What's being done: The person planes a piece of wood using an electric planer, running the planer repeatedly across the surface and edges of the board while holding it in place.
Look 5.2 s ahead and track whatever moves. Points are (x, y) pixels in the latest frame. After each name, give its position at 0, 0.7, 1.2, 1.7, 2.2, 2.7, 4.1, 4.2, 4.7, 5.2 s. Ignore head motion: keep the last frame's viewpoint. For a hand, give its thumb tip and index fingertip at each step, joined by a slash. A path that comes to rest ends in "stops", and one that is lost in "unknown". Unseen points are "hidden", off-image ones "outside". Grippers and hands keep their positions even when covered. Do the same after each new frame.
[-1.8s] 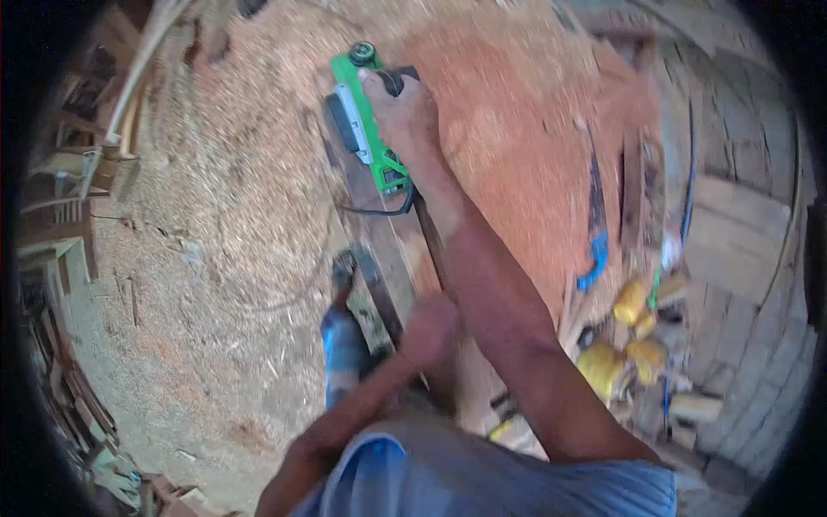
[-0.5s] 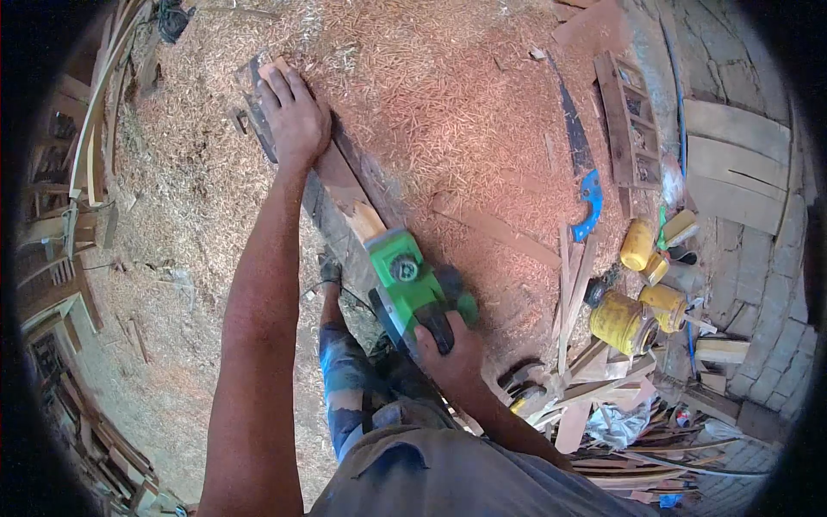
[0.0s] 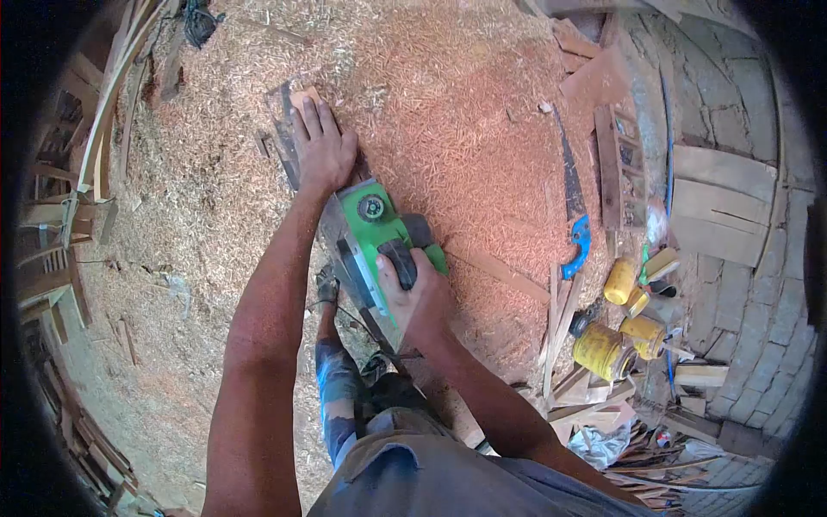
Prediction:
green electric planer: (384, 240) (369, 228) (312, 135) (291, 93) (478, 388) (475, 404) (418, 304) (412, 288) (361, 203) (308, 128)
wooden board: (351, 185) (336, 150) (382, 240) (357, 203) (408, 287) (451, 320) (430, 237) (420, 225) (341, 222) (341, 222)
left hand: (348, 137)/(329, 109) (445, 347)/(447, 338) (442, 337)/(446, 322) (437, 328)/(442, 312) (370, 178)/(328, 151) (369, 180)/(333, 151) (365, 158)/(325, 126) (365, 155)/(324, 127) (281, 128)/(296, 124) (286, 299)/(283, 295)
right hand: (378, 260)/(402, 260) (362, 228)/(388, 230) (306, 106)/(330, 119) (275, 44)/(303, 60) (490, 397)/(492, 390) (475, 434)/(484, 424) (408, 339)/(428, 337) (399, 319)/(423, 317) (350, 209)/(375, 218) (299, 93)/(328, 108)

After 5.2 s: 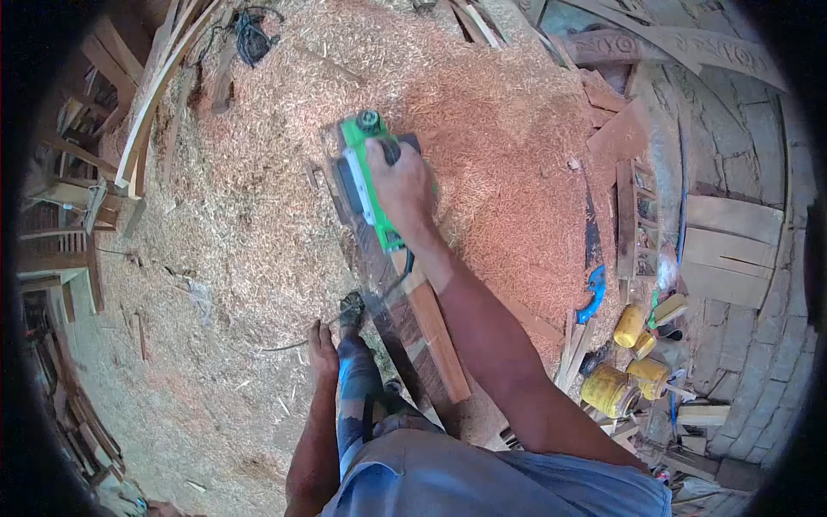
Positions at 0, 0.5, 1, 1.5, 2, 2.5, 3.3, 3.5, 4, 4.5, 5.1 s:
green electric planer: (372, 176) (435, 295) (477, 423) (465, 396) (445, 333) (418, 263) (366, 149) (383, 191) (511, 468) (499, 476) (497, 469)
wooden board: (416, 284) (416, 284) (464, 349) (449, 314) (425, 274) (384, 185) (411, 261) (422, 296) (422, 296) (412, 305) (416, 306)
left hand: (323, 324)/(319, 320) (355, 199)/(332, 182) (410, 204)/(382, 175) (410, 205)/(384, 177) (414, 204)/(380, 176) (362, 196)/(360, 176) (450, 373)/(396, 353) (422, 356)/(384, 331) (437, 296)/(403, 272) (430, 304)/(412, 292) (437, 319)/(410, 303)
right hand: (369, 143)/(390, 158) (434, 294)/(445, 284) (476, 450)/(487, 442) (464, 425)/(475, 420) (440, 359)/(456, 354) (413, 259)/(434, 264) (364, 107)/(382, 123) (384, 159)/(400, 169) (520, 471)/(521, 463) (507, 484)/(507, 477) (505, 479)/(503, 471)

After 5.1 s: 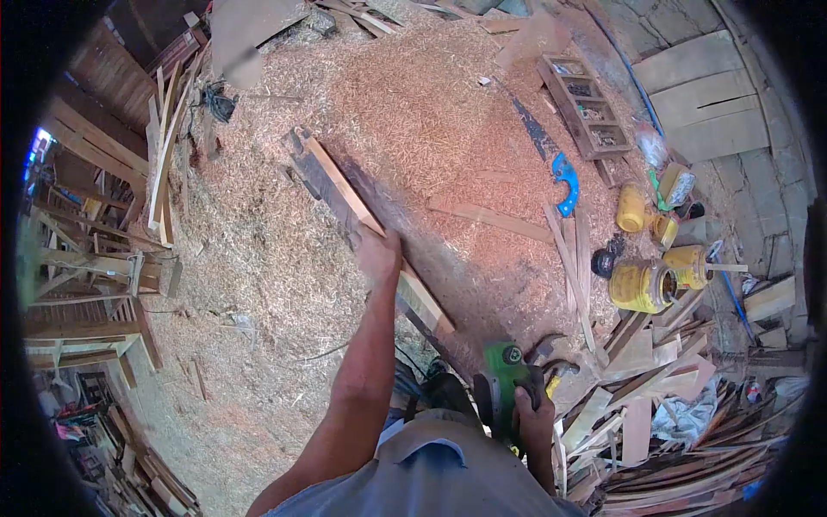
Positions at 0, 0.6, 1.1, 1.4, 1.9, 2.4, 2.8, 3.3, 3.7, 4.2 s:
green electric planer: (509, 385) (490, 357) (456, 321) (406, 256) (311, 147) (370, 219) (468, 341) (396, 243) (314, 149) (372, 223)
wooden board: (377, 233) (390, 248) (376, 226) (362, 207) (377, 223) (343, 179) (384, 234) (364, 207) (378, 222) (345, 181)
left hand: (389, 231)/(364, 226) (362, 200)/(337, 200) (351, 192)/(346, 185) (333, 192)/(343, 183) (311, 209)/(331, 193) (320, 200)/(335, 192) (355, 191)/(345, 187) (320, 199)/(339, 186) (309, 208)/(336, 191) (319, 198)/(334, 190)
right hand: (520, 393)/(521, 389) (489, 387)/(505, 382) (457, 347)/(474, 341) (406, 268)/(428, 269) (303, 122)/(323, 128) (363, 210)/(384, 211) (475, 369)/(491, 359) (395, 252)/(418, 252) (304, 123)/(324, 132) (370, 214)/(390, 212)

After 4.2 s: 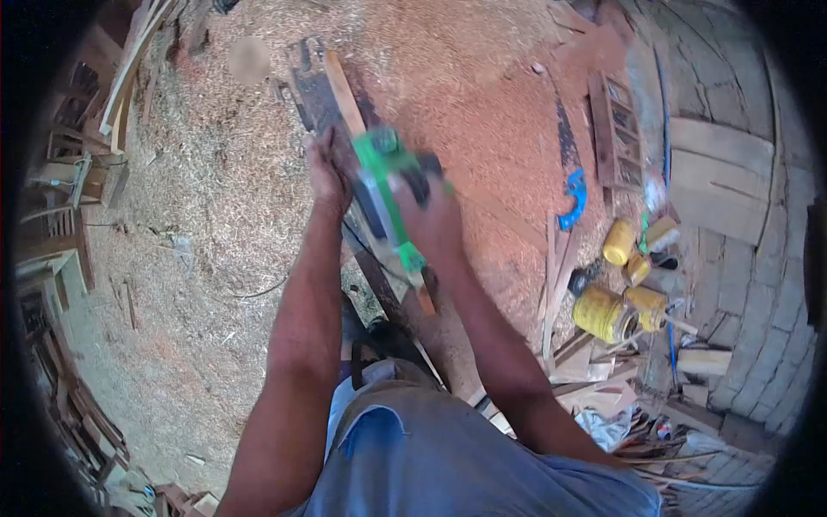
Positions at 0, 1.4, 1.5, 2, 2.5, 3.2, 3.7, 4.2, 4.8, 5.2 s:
green electric planer: (390, 191) (331, 60) (326, 50) (439, 288) (439, 293) (338, 82) (370, 150) (445, 334) (389, 197) (330, 75)
wooden board: (351, 119) (369, 162) (367, 156) (377, 189) (371, 173) (377, 183) (400, 244) (378, 192) (355, 130) (373, 173)
left hand: (319, 134)/(335, 126) (308, 141)/(334, 126) (307, 141)/(335, 127) (354, 130)/(342, 125) (361, 136)/(352, 124) (300, 144)/(330, 128) (308, 138)/(332, 125) (365, 135)/(352, 121) (294, 147)/(331, 128) (292, 148)/(324, 128)
right hand: (394, 182)/(413, 182) (328, 22)/(351, 39) (320, 10)/(343, 26) (439, 313)/(456, 303) (437, 318)/(454, 317) (336, 47)/(362, 60) (369, 127)/(391, 134) (449, 365)/(461, 361) (391, 201)/(417, 203) (332, 37)/(349, 51)

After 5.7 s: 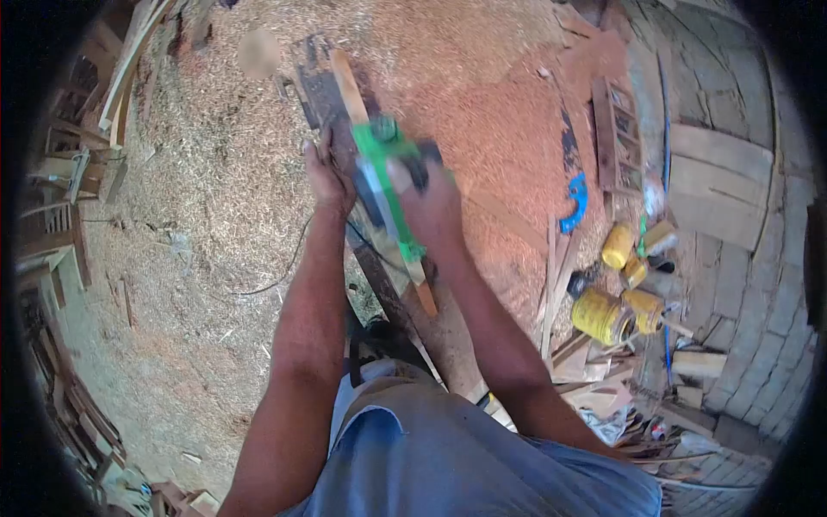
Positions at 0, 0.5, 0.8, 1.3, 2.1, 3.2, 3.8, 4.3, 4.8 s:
green electric planer: (390, 181) (449, 332) (436, 283) (373, 131) (435, 214) (507, 424) (484, 384) (449, 321) (432, 265)
wooden board: (354, 106) (389, 195) (381, 174) (342, 68) (369, 133) (422, 216) (395, 210) (389, 190) (377, 157)
left hand: (310, 140)/(336, 125) (368, 133)/(361, 120) (368, 135)/(360, 123) (304, 142)/(335, 124) (369, 149)/(354, 147) (418, 198)/(392, 183) (384, 151)/(363, 151) (371, 94)/(338, 67) (362, 93)/(340, 61)
right hand: (392, 170)/(413, 173) (446, 362)/(462, 357) (434, 310)/(450, 308) (371, 117)/(397, 127) (463, 200)/(459, 203) (519, 427)/(514, 427) (489, 400)/(489, 395) (449, 355)/(465, 347) (430, 303)/(447, 298)

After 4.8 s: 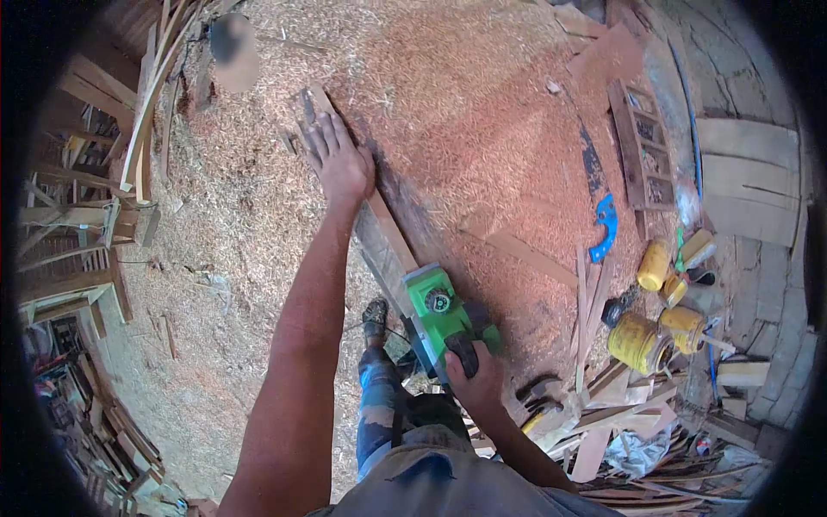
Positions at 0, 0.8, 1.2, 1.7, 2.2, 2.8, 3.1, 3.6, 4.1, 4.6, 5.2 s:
green electric planer: (446, 321) (375, 201) (369, 201) (303, 89) (447, 256) (541, 449) (516, 431) (485, 379) (458, 321) (394, 223) (344, 158)
wooden board: (380, 216) (332, 138) (341, 134) (378, 194) (357, 183) (413, 279) (403, 257) (398, 244) (387, 222) (360, 168) (330, 114)
left hand: (361, 146)/(332, 116) (337, 196)/(333, 194) (462, 332)/(461, 319) (460, 331)/(466, 315) (365, 236)/(378, 210) (408, 239)/(390, 239) (395, 211)/(371, 211) (366, 148)/(335, 119) (359, 148)/(331, 117) (342, 128)/(327, 109) (276, 95)/(311, 93)
right hand: (444, 359)/(463, 352) (362, 189)/(387, 191) (360, 185)/(390, 194) (292, 54)/(319, 66) (469, 242)/(468, 246) (563, 448)/(555, 442) (524, 444)/(524, 436) (486, 410)/(500, 405) (458, 356)/(476, 352) (389, 242)/(415, 242) (335, 150)/(366, 155)

